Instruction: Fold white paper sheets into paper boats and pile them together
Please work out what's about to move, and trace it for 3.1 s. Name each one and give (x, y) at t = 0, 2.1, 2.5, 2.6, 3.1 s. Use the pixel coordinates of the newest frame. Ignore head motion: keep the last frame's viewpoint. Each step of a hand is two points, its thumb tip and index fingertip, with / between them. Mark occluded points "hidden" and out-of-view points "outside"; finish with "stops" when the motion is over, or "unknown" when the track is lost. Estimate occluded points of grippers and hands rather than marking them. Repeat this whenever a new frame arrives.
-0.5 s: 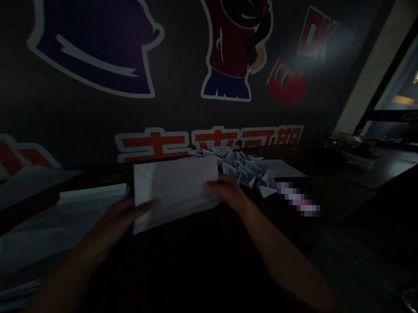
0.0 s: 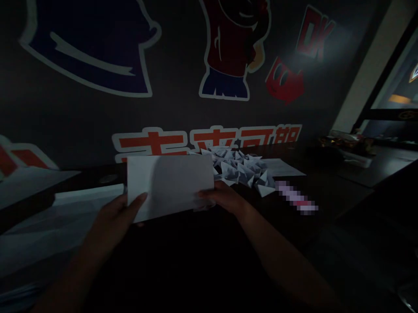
white paper sheet: (171, 185) hidden (167, 209) stops
right hand: (199, 195)/(197, 190) (256, 185)/(254, 178) (323, 202)/(321, 195) (316, 198)/(312, 193) (198, 184)/(198, 183)

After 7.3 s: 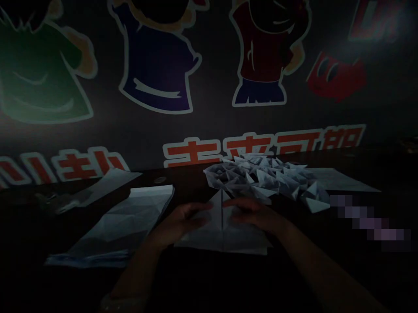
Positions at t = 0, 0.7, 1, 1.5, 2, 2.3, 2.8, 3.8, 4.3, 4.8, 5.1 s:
white paper sheet: (221, 226) (220, 207) (221, 204) (215, 200) (213, 197) (213, 197) (213, 195) (212, 225) stops
left hand: (207, 222)/(211, 209) (203, 211)/(204, 209) (206, 225)/(207, 207) (200, 204)/(201, 207) (201, 203)/(199, 206) (200, 204)/(198, 207) (197, 201)/(197, 200) (198, 233)/(201, 228) (204, 232)/(208, 235) (208, 226)/(206, 233) (203, 225)/(196, 234)
right hand: (233, 220)/(224, 205) (235, 203)/(229, 198) (236, 201)/(232, 196) (232, 211)/(229, 198) (231, 207)/(227, 202) (235, 200)/(233, 204) (235, 199)/(235, 197) (232, 225)/(224, 219) (230, 225)/(224, 228) (227, 224)/(225, 228) (230, 219)/(231, 221)

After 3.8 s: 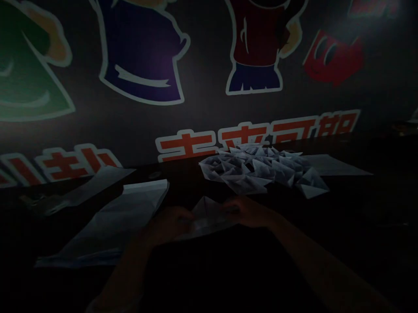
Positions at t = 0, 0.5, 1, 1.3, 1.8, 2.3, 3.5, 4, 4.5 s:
white paper sheet: (207, 217) (208, 219) (209, 219) (210, 219) (210, 219) (214, 215) (206, 208) (208, 211) (209, 209)
left hand: (193, 226)/(196, 221) (200, 225)/(204, 227) (203, 218)/(202, 226) (198, 218)/(192, 226) (190, 221)/(188, 221) (204, 221)/(207, 223) (203, 228)/(201, 211) (197, 221)/(195, 229) (203, 225)/(205, 226)
right hand: (228, 216)/(219, 210) (226, 216)/(220, 219) (223, 215)/(221, 219) (226, 210)/(227, 212) (230, 211)/(234, 209) (231, 209)/(231, 209) (224, 222)/(219, 221) (222, 213)/(225, 218) (222, 217)/(220, 219)

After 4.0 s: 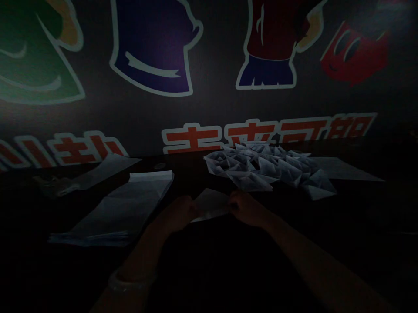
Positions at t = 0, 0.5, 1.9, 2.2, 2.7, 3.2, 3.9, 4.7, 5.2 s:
white paper sheet: (211, 203) (213, 202) (216, 201) (214, 194) (203, 172) (231, 173) (250, 176) (251, 178) (246, 173)
left hand: (200, 212)/(197, 220) (206, 217)/(208, 218) (207, 214)/(209, 214) (205, 209)/(207, 207) (206, 189)/(208, 187) (205, 184)/(205, 180) (210, 191)/(212, 181) (210, 190)/(209, 190) (209, 189)/(204, 180)
right hand: (225, 207)/(227, 212) (224, 211)/(222, 212) (231, 205)/(232, 203) (231, 204)/(231, 200) (215, 212)/(208, 202) (229, 183)/(229, 183) (234, 184)/(232, 182) (231, 188)/(228, 186) (232, 183)/(230, 182)

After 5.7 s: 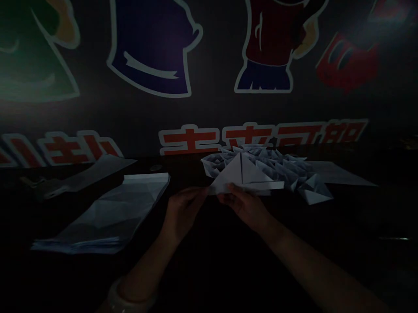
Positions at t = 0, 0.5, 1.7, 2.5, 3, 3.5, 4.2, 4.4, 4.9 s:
white paper sheet: (241, 176) (239, 178) (234, 183) (219, 163) (213, 158) (216, 160) (209, 174) (212, 173) (203, 184)
left hand: (207, 193)/(212, 192) (207, 196)/(206, 189) (209, 205)/(211, 207) (196, 188)/(199, 192) (193, 184)/(194, 185) (196, 186)/(196, 186) (179, 178)/(181, 183) (189, 183)/(190, 191) (200, 195)/(200, 201)
right hand: (229, 186)/(228, 184) (228, 186)/(224, 187) (226, 192)/(223, 195) (283, 168)/(283, 163) unknown

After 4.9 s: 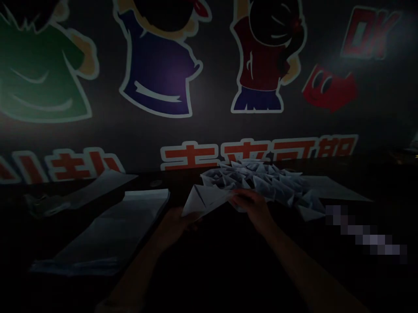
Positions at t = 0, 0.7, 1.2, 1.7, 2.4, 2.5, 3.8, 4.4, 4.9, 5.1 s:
white paper sheet: (203, 201) (206, 206) (208, 203) (208, 192) (179, 199) (181, 199) (192, 202) (199, 190) (196, 193) (198, 200)
left hand: (200, 213)/(200, 218) (189, 210)/(197, 204) (192, 208)/(196, 205) (194, 206)/(192, 204) (205, 208)/(203, 213) (206, 209)/(204, 215) (209, 217)/(206, 218) (197, 202)/(202, 205) (194, 201)/(200, 201) (194, 207)/(199, 206)
right hand: (233, 197)/(233, 193) (233, 199)/(233, 200) (232, 200)/(231, 200) (237, 196)/(238, 187) (216, 212)/(214, 215) (214, 214)/(213, 216) (214, 228)/(214, 232) (213, 214)/(216, 222) (210, 220)/(214, 231) (208, 222)/(209, 220)

